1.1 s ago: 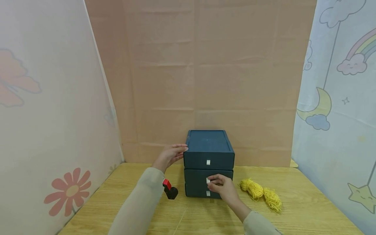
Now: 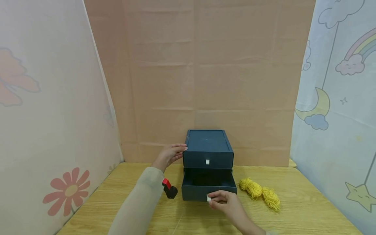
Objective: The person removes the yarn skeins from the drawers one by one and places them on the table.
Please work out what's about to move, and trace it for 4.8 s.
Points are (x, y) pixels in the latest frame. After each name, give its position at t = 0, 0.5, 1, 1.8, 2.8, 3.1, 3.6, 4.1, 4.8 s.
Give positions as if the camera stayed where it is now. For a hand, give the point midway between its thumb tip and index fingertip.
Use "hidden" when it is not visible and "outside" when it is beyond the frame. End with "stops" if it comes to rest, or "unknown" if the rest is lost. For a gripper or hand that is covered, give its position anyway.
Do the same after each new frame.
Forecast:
middle blue drawer: (209, 193) (209, 200) (210, 204) stops
right hand: (211, 202) (212, 211) (212, 215) (212, 217) (223, 181) (222, 163) (212, 176) (209, 185) (209, 191)

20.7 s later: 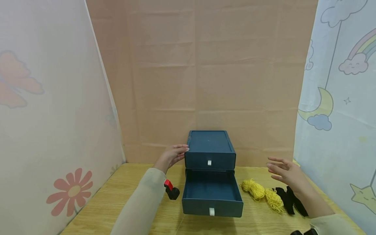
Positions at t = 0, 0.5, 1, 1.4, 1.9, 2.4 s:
right hand: (272, 164) (242, 172) (224, 200) (217, 215) stops

